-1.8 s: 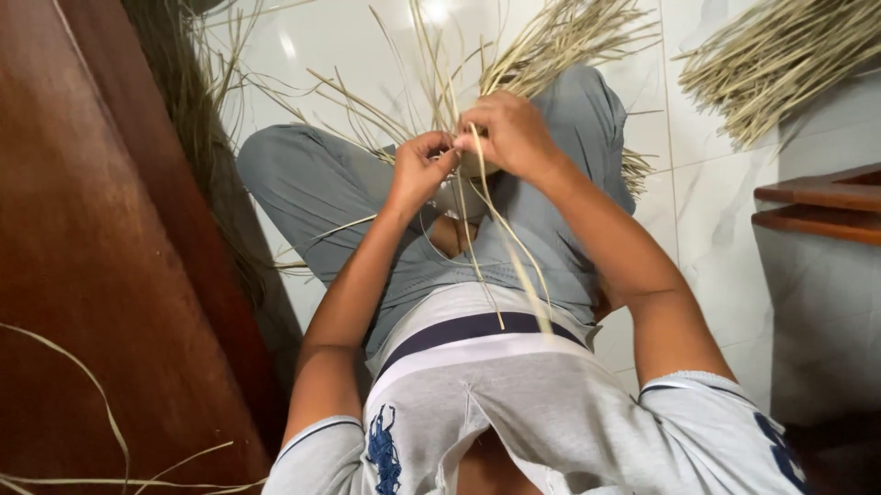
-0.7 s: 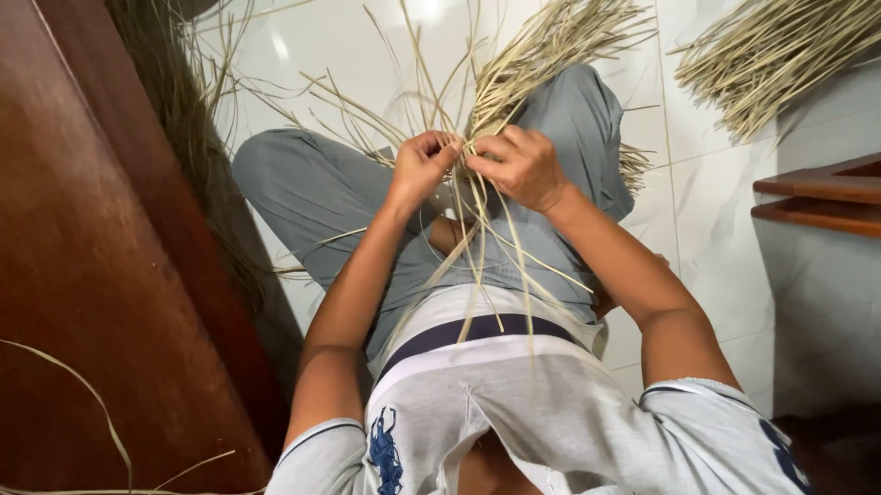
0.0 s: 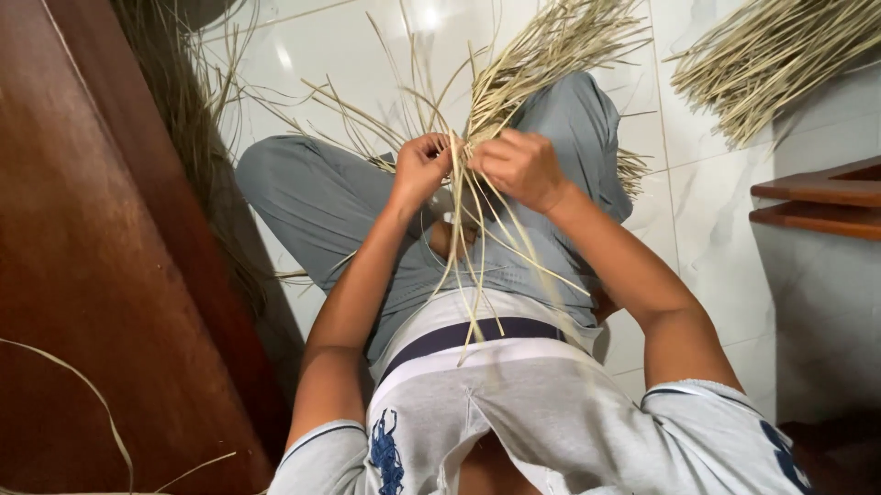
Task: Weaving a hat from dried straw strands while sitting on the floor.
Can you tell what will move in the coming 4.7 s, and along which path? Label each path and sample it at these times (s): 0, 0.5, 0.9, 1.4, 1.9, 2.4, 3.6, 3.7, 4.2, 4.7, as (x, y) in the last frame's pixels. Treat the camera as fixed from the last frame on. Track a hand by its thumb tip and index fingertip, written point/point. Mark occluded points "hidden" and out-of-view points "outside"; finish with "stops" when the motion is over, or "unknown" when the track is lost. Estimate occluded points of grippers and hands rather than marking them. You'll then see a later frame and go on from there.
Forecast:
left hand: (458, 147)/(455, 155) (452, 151)/(452, 148) (464, 152)/(456, 145) (466, 155)/(462, 158) (459, 142)/(457, 149) (446, 106)/(445, 106) (458, 129)/(441, 163) (455, 126)/(438, 162) (454, 122)/(440, 160) (459, 126)/(451, 160)
right hand: (468, 159)/(482, 168) (459, 121)/(469, 124) (460, 145)/(466, 131) (458, 137)/(467, 133) (482, 168)/(471, 162) (453, 216)/(469, 208) (476, 158)/(478, 163) (479, 159)/(481, 163) (469, 171)/(476, 169) (464, 179)/(478, 180)

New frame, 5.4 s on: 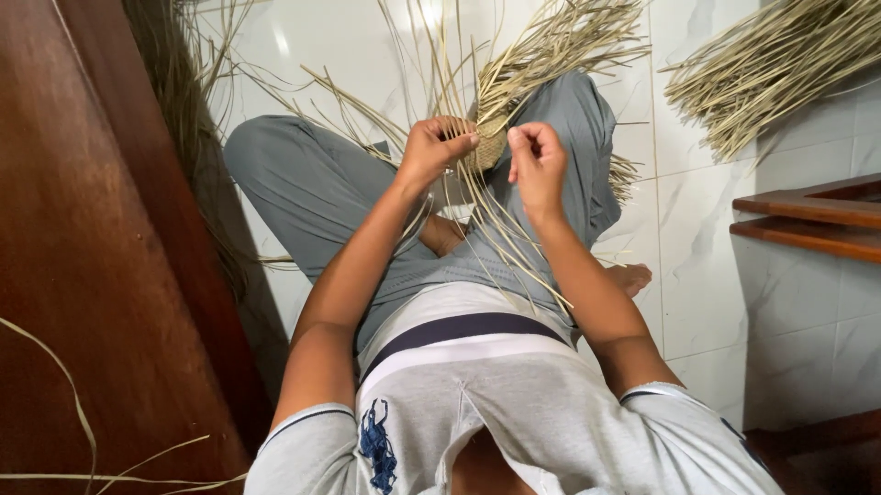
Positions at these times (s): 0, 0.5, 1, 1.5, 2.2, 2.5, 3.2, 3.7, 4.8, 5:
partly woven straw hat: (476, 143) (476, 145) (477, 145) (479, 140) (468, 145) (475, 146) (476, 151) (474, 153) (454, 152) (453, 152)
left hand: (476, 140)/(472, 132) (477, 141)/(473, 130) (483, 142)/(475, 126) (475, 133)/(467, 116) (440, 151)/(429, 140) (449, 137)/(440, 134) (448, 176)/(446, 174) (448, 173)/(452, 171) (420, 154)/(428, 148) (424, 150)/(433, 141)
right hand: (515, 130)/(516, 134) (527, 118)/(530, 123) (496, 119)/(504, 122) (463, 148)/(464, 142) (507, 142)/(500, 155) (480, 148)/(465, 161) (458, 169)/(451, 184) (460, 171)/(451, 183) (431, 132)/(427, 77) (437, 140)/(447, 132)

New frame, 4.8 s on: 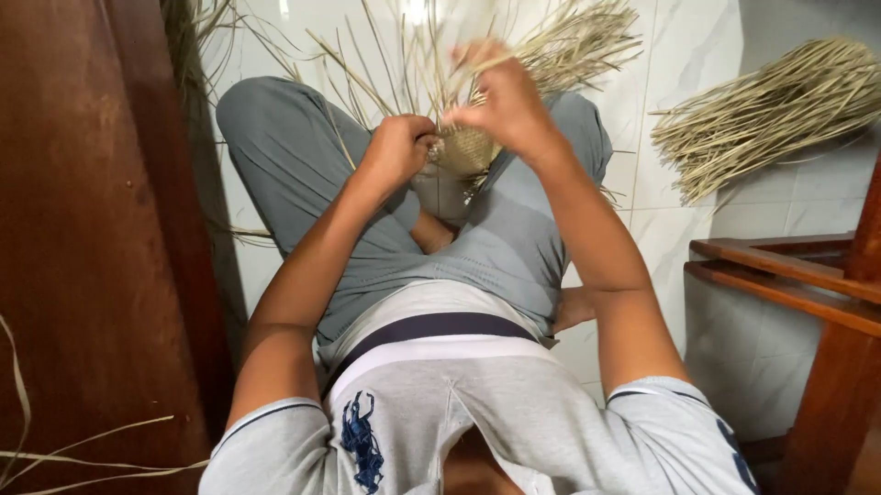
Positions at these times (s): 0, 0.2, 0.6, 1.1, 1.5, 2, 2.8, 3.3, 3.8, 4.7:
left hand: (424, 143)/(432, 138) (429, 139)/(438, 132) (439, 142)/(437, 145) (433, 139)/(436, 130) (435, 134)/(435, 139) (437, 138)/(442, 137) (441, 134)/(442, 126) (439, 138)/(439, 130) (439, 134)/(436, 127) (443, 140)/(443, 145)
right hand: (443, 121)/(449, 64) (445, 131)/(456, 125) (451, 141)/(448, 143) (446, 126)/(452, 116) (449, 139)/(456, 142) (451, 121)/(456, 117) (453, 132)/(457, 130) (456, 115)/(466, 109) (449, 129)/(455, 120) (455, 138)/(461, 142)

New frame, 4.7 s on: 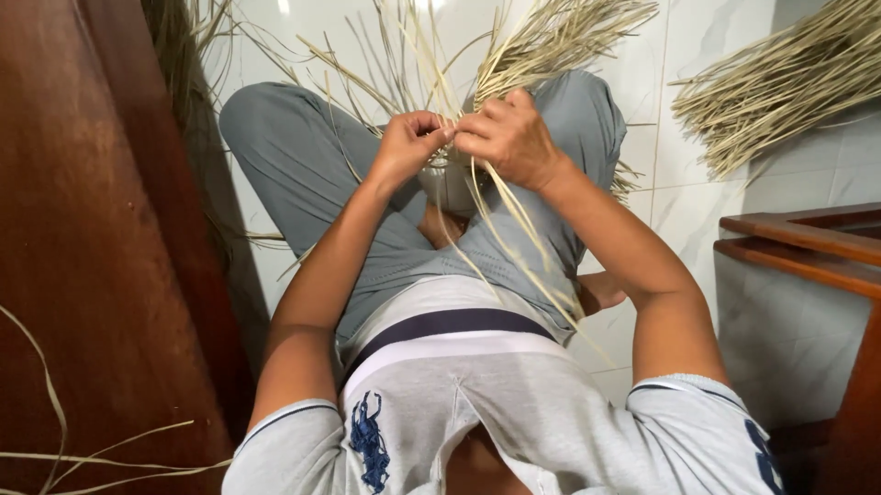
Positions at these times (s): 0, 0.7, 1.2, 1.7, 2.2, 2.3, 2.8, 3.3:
partly woven straw hat: (463, 142) (464, 144) (470, 149) stops
left hand: (448, 135)/(448, 139) (453, 136)/(448, 144) (459, 141)/(455, 137) (463, 147)/(459, 149) (466, 143)/(457, 154) (469, 148)/(456, 157) (464, 146)/(460, 144) (470, 149)/(460, 155)
right hand: (456, 132)/(463, 136) (467, 140)/(467, 144) (463, 128)/(466, 120) (467, 115)/(476, 123) (476, 153)/(487, 157) (478, 149)/(485, 150) (474, 120)/(484, 116) (482, 143)/(489, 150)

